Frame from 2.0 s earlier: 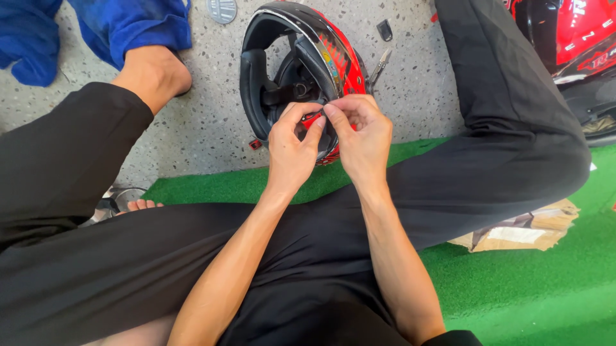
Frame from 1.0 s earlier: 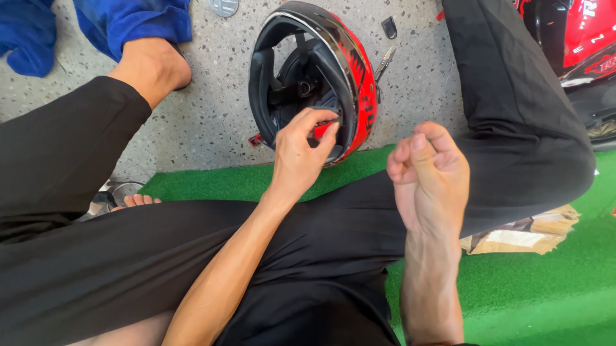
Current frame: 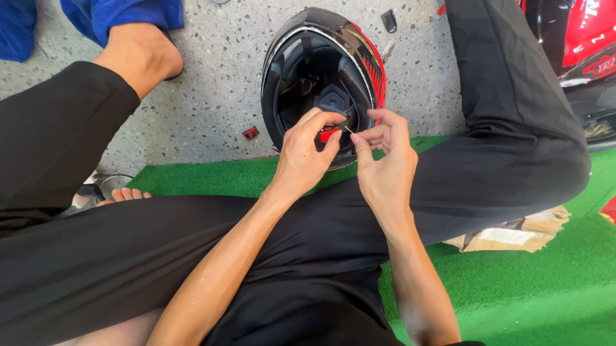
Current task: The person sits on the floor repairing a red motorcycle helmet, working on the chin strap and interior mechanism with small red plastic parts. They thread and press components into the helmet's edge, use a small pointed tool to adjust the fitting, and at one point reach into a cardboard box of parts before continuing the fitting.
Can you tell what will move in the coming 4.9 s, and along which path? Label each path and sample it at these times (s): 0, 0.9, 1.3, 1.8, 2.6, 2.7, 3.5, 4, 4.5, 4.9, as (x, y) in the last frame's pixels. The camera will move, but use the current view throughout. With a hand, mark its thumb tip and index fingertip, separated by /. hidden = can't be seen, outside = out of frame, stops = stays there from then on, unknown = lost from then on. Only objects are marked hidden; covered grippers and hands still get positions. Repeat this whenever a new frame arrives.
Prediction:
red and black helmet with chin strap: (323, 85) (324, 80) (319, 81) (325, 79) (339, 88) (340, 88) (339, 95) (339, 97) (339, 99) (335, 100)
left hand: (339, 133)/(340, 119) (335, 146)/(340, 108) (334, 143)/(330, 111) (339, 150)/(344, 124) (353, 129)/(353, 123) (353, 128)/(353, 123) (353, 133)/(353, 129) (340, 125)/(339, 124) (345, 141)/(345, 140) (331, 138)/(329, 140)
right hand: (354, 135)/(373, 112) (349, 131)/(362, 114) (345, 136)/(353, 114) (355, 137)/(360, 122) (347, 142)/(363, 120) (342, 143)/(363, 118) (345, 149)/(367, 121) (362, 145)/(376, 126) (342, 146)/(365, 119) (367, 137)/(367, 125)

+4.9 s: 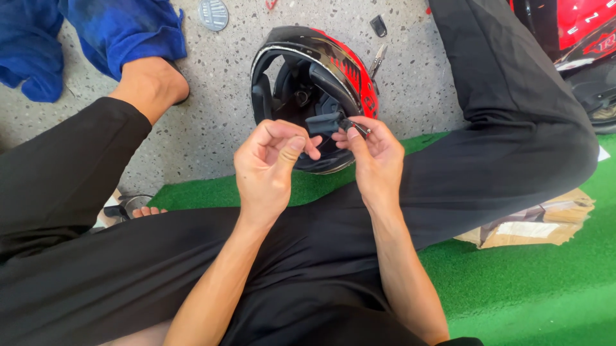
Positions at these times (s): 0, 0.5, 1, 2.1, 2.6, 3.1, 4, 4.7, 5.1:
red and black helmet with chin strap: (314, 96) (323, 83) (324, 83) (319, 86) (318, 91) (318, 89) (315, 90) (312, 91) (305, 93)
thin metal needle: hidden hidden (347, 121) hidden hidden (382, 145) (346, 121) (333, 119) (330, 118)
left hand: (300, 137)/(300, 139) (337, 123)/(337, 115) (339, 132)/(338, 126) (334, 128)/(336, 123) (336, 147)/(333, 123) (323, 132)/(313, 122) (329, 135)/(327, 122) (324, 136)/(325, 125) (324, 133)/(322, 123)
right hand: (350, 130)/(350, 117) (361, 122)/(362, 114) (355, 126)/(359, 117) (337, 143)/(351, 131) (348, 131)/(350, 125) (389, 143)/(386, 139) (365, 124)/(359, 114) (345, 114)/(337, 108) (337, 111)/(333, 111)

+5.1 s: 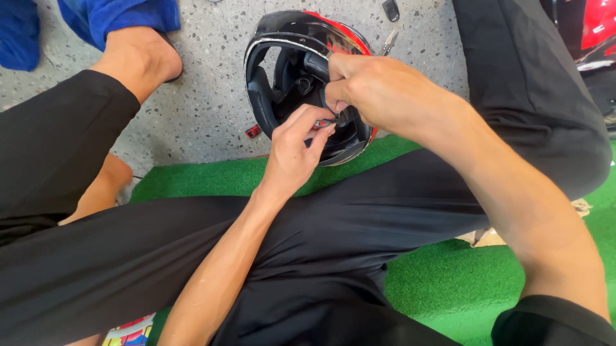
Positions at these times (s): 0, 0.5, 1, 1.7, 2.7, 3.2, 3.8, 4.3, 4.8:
red and black helmet with chin strap: (311, 86) (312, 91) (313, 80) (311, 82) (314, 84) (245, 69) stops
thin metal needle: (340, 111) (337, 110) (341, 112) (347, 114) (380, 132) (398, 141) (332, 132) (335, 116) (337, 100)
stained blue cloth: (17, 40) (17, 40) (17, 40) (17, 40) (17, 40) (17, 40) (17, 40) outside outside
left hand: (331, 126)/(331, 116) (333, 122)/(335, 111) (326, 110)/(328, 99) (329, 113)/(330, 101) (331, 117)/(333, 106) (267, 216)/(244, 147) outside outside outside
right hand: (347, 104)/(343, 103) (350, 94)/(326, 80) (354, 132)/(358, 120) (353, 123)/(358, 122) (405, 126)/(406, 122) (415, 131)/(410, 127) (348, 125)/(342, 124) (344, 104)/(340, 103) (354, 90)/(349, 89)

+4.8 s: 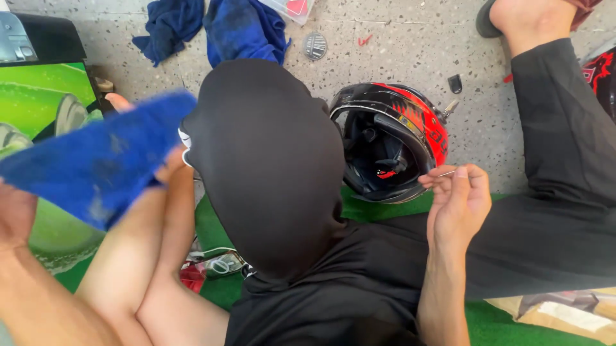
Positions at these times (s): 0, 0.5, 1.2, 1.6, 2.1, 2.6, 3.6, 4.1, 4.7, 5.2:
red and black helmet with chin strap: (388, 142) (388, 142) (408, 147) (414, 152) (433, 163) (439, 174) (484, 164) (478, 165) (473, 162) (473, 150)
white paper booklet: outside outside outside outside outside outside outside (607, 243) outside outside
left hand: (18, 182)/(22, 177) (126, 224)/(123, 205) (439, 178)/(431, 176) (440, 172)/(432, 164) (461, 170)/(460, 170) (453, 182)/(448, 184) (487, 182)/(487, 186) (493, 188)/(492, 190) (484, 177)/(485, 178) (476, 162)/(484, 157)
right hand: (464, 169)/(457, 167) (446, 175)/(441, 172) (508, 189)/(500, 187) (508, 187)/(505, 185) (591, 285)/(600, 286) (548, 288)/(553, 297) (536, 299)/(536, 303) (597, 267)/outside outside (531, 26)/(538, 8)

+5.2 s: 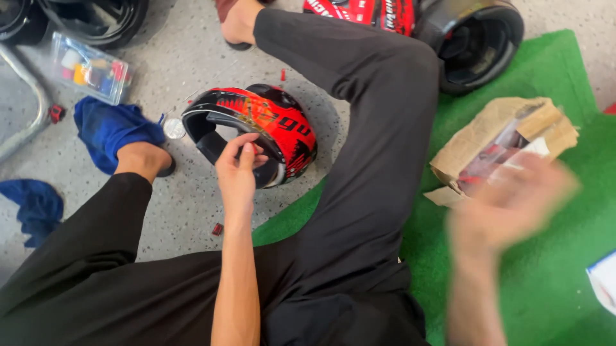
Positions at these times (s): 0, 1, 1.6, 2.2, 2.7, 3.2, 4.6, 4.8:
red and black helmet with chin strap: (250, 135) (228, 120) (228, 121) (223, 121) (217, 122) (212, 125) (219, 128) (216, 127)
thin metal needle: hidden hidden (259, 136) (272, 139) (278, 158) (285, 158) (284, 145) (270, 139)
left hand: (248, 143)/(254, 135) (251, 149)/(232, 123) (251, 149)/(235, 121) (238, 145)/(236, 134) (244, 144)/(238, 141) (245, 145)/(236, 131) (252, 151)/(254, 147) (254, 150)/(249, 145)
right hand: (221, 38)/(214, 26) (274, 142)/(270, 136) (263, 136)/(262, 130) (275, 138)/(276, 135) (273, 149)/(273, 142) (281, 147)/(278, 140) (283, 135)/(278, 130) (274, 129)/(269, 121)

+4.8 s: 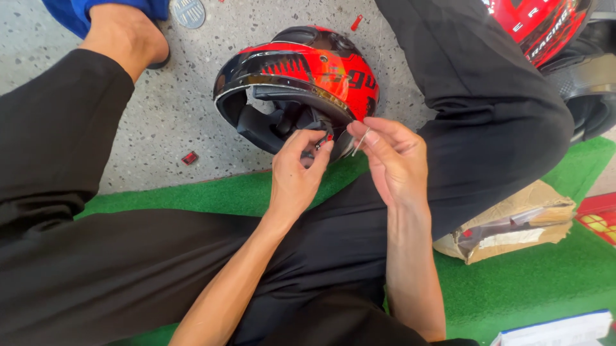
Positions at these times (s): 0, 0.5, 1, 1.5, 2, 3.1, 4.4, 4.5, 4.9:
red and black helmet with chin strap: (295, 93) (296, 99) (291, 99) (290, 99) (289, 100) (294, 106) (296, 101) stops
thin metal needle: (359, 145) (347, 127) (346, 133) (336, 132) hidden hidden hidden (329, 122) (331, 127)
left hand: (330, 146)/(325, 136) (337, 154)/(328, 140) (335, 151)/(325, 138) (335, 151)/(325, 137) (337, 150)/(325, 138) (323, 139)/(324, 131) (322, 132)/(320, 125) stops
right hand: (370, 137)/(368, 122) (365, 133)/(368, 124) (359, 127)/(360, 123) (348, 124)/(345, 123) (339, 128)/(336, 124) (334, 126)/(325, 119) (340, 120)/(339, 118) (337, 121)/(337, 119) (341, 133)/(342, 124)

